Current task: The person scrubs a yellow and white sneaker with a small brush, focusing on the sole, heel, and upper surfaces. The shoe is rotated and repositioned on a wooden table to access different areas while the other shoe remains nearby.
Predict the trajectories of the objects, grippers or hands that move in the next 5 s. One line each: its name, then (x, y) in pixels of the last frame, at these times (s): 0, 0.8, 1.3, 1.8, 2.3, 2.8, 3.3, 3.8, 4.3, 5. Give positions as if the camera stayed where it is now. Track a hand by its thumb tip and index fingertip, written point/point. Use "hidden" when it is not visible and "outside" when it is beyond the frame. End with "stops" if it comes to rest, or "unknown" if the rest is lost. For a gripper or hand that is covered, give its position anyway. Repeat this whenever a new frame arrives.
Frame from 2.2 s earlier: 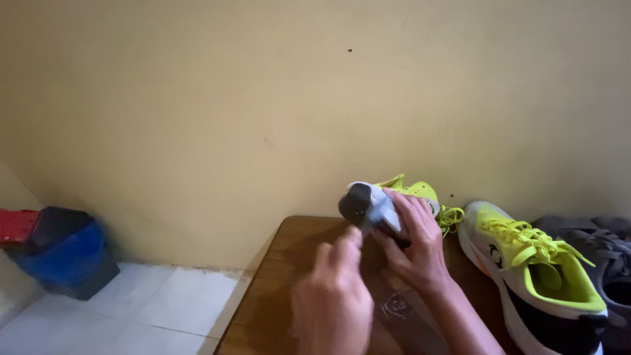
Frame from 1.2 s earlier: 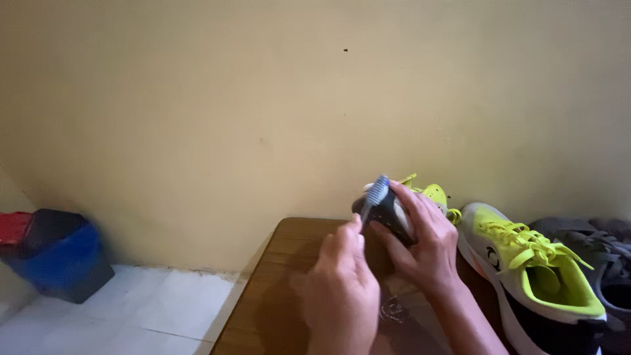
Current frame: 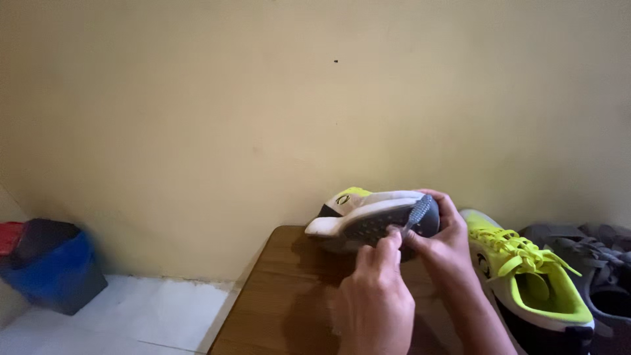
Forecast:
yellow and white sneaker: (375, 217) (369, 226) (367, 231) (364, 230) (367, 229) (365, 230) (365, 227) (367, 226) (367, 224) (365, 221)
small blue-gray toothbrush: (411, 221) (412, 241) (371, 227) (372, 237) (367, 237) (388, 247) (400, 248) (388, 246) (374, 240) (389, 241)
left hand: (391, 258)/(394, 233) (397, 267)/(400, 252) (364, 250)/(364, 235) (365, 263)/(364, 250) (358, 268)/(358, 253) (374, 268)/(377, 258) (384, 272)/(386, 261) (372, 271)/(374, 261) (363, 265)/(363, 255) (376, 265)/(379, 255)
right hand: (394, 225)/(412, 194) (411, 258)/(411, 215) (407, 262)/(416, 218) (405, 264)/(411, 219) (408, 265)/(412, 218) (406, 267)/(410, 218) (407, 265)/(409, 219) (412, 264)/(416, 220) (404, 263)/(415, 219) (401, 257)/(412, 215)

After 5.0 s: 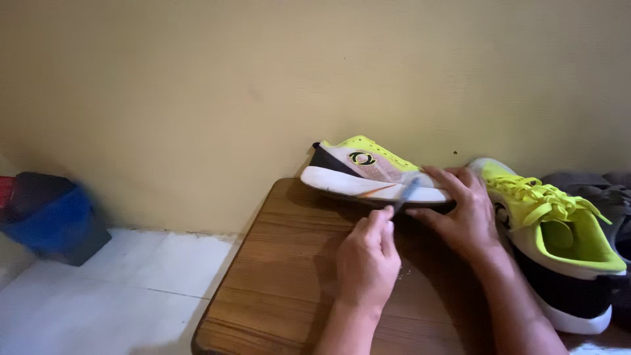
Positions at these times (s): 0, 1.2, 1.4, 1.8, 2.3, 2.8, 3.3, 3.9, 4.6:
yellow and white sneaker: (375, 176) (378, 175) (383, 178) (385, 178) (391, 179) (392, 186) (393, 186) (386, 192) (404, 189)
small blue-gray toothbrush: (403, 196) (370, 197) (398, 199) (394, 201) (393, 197) (372, 198) (364, 199) (383, 205) (383, 203)
left hand: (389, 222)/(392, 211) (362, 218)/(362, 209) (383, 224)/(384, 215) (382, 226)/(382, 217) (377, 222)/(378, 214) (364, 224)/(363, 215) (359, 224)/(358, 216) (370, 229)/(370, 219) (371, 227)/(370, 218)
right hand: (413, 213)/(428, 167) (413, 211)/(422, 171) (416, 210)/(427, 171) (418, 211)/(429, 171) (416, 211)/(427, 175) (417, 209)/(429, 173) (418, 210)/(424, 174) (417, 218)/(416, 181) (412, 213)/(407, 182)

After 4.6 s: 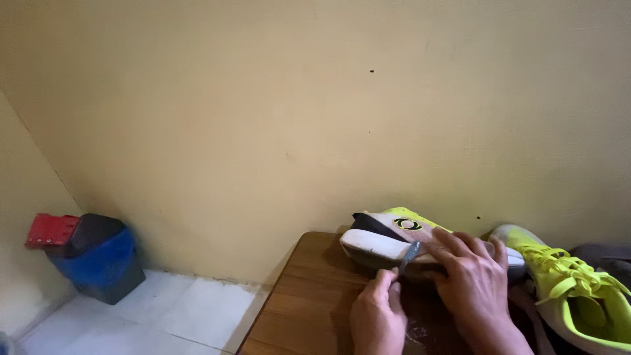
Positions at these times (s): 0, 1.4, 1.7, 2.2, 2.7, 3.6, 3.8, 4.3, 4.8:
small blue-gray toothbrush: (405, 260) (364, 250) (399, 256) (386, 255) (379, 256) (350, 242) (370, 253) (340, 246) (340, 248)
left hand: (393, 283)/(393, 274) (361, 274)/(360, 269) (391, 278)/(390, 272) (379, 276)/(379, 269) (373, 279)/(371, 270) (348, 266)/(346, 262) (354, 271)/(355, 262) (337, 268)/(335, 263) (337, 270)/(335, 265)
right hand: (434, 273)/(429, 241) (432, 271)/(431, 239) (407, 270)/(426, 231) (408, 271)/(425, 233) (404, 276)/(436, 236) (375, 276)/(397, 225) (368, 273)/(391, 223) (367, 272)/(382, 220) (370, 273)/(378, 217)

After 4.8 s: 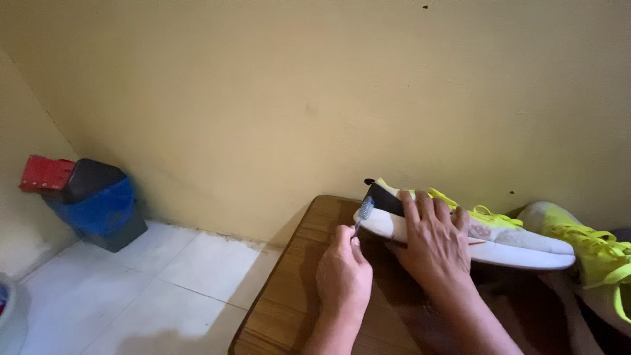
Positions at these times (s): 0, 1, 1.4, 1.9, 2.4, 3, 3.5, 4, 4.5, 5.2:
yellow and white sneaker: (458, 232) (444, 225) (438, 213) (444, 215) (448, 215) (436, 217) (431, 219) (427, 225) (474, 246) (485, 254)
small blue-gray toothbrush: (360, 218) (366, 217) (361, 220) (364, 221) (388, 229) (378, 219) (379, 220) (391, 223) (459, 246) (499, 269)
left hand: (355, 241)/(353, 235) (356, 237)/(354, 229) (354, 241)/(355, 232) (359, 250)/(359, 242) (375, 253)/(375, 244) (366, 247)/(368, 237) (365, 247)/(370, 239) (378, 249)/(378, 240) (434, 261)/(439, 254) (474, 282)/(474, 275)
right hand: (390, 246)/(407, 188) (397, 244)/(406, 189) (400, 244)/(429, 184) (413, 251)/(443, 180) (417, 242)/(482, 198) (407, 253)/(473, 196) (406, 256)/(463, 197) (439, 244)/(447, 202) (523, 214)/(505, 235) (533, 216)/(513, 238)

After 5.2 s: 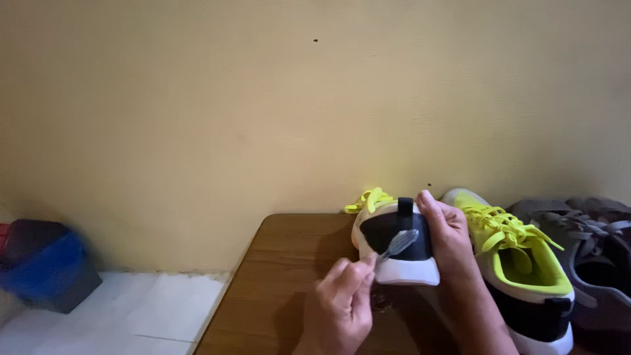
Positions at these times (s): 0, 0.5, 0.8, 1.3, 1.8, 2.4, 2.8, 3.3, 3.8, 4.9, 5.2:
yellow and white sneaker: (396, 239) (394, 239) (390, 236) (387, 240) (389, 243) (388, 245) (387, 248) (388, 248) (385, 245) stops
small blue-gray toothbrush: (389, 250) (376, 244) (388, 268) (375, 256) (363, 230) (363, 221) (370, 227) (387, 217) (389, 231) (395, 287) (393, 268)
left hand: (372, 265)/(372, 259) (359, 251)/(360, 251) (372, 276)/(368, 270) (360, 268)/(358, 270) (354, 253)/(351, 251) (353, 242)/(354, 238) (359, 246)/(361, 243) (374, 222)/(366, 222) (371, 252)/(364, 246) (379, 305)/(377, 284) (368, 293)/(367, 276)
right hand: (426, 199)/(415, 221) (431, 194)/(420, 216) (427, 193)/(411, 211) (413, 199)/(402, 223) (414, 199)/(406, 226) (413, 199)/(397, 218) (413, 197)/(394, 219) (421, 197)/(398, 223) (414, 196)/(392, 218) stops

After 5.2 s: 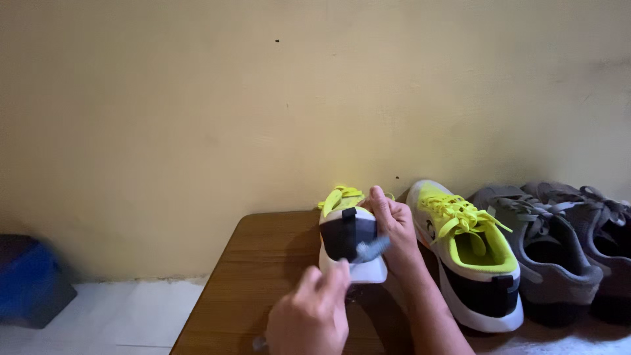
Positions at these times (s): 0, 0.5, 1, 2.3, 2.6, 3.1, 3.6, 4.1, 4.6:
yellow and white sneaker: (351, 237) (354, 236) (355, 236) (338, 229) stops
small blue-gray toothbrush: (360, 256) (346, 254) (346, 235) (366, 233) (348, 233) (344, 225) (361, 226) (366, 228) (366, 228)
left hand: (338, 280)/(336, 265) (334, 273)/(331, 272) (339, 254)/(337, 254) (355, 250)/(355, 248) (342, 247)/(342, 244) (338, 242)/(337, 242) (352, 243)/(351, 245) (358, 248)/(355, 247) (358, 247)/(355, 245)
right hand: (377, 190)/(358, 213) (388, 186)/(371, 214) (378, 191)/(373, 208) (427, 186)/(393, 212) (423, 184)/(392, 213) (414, 187)/(389, 212) stops

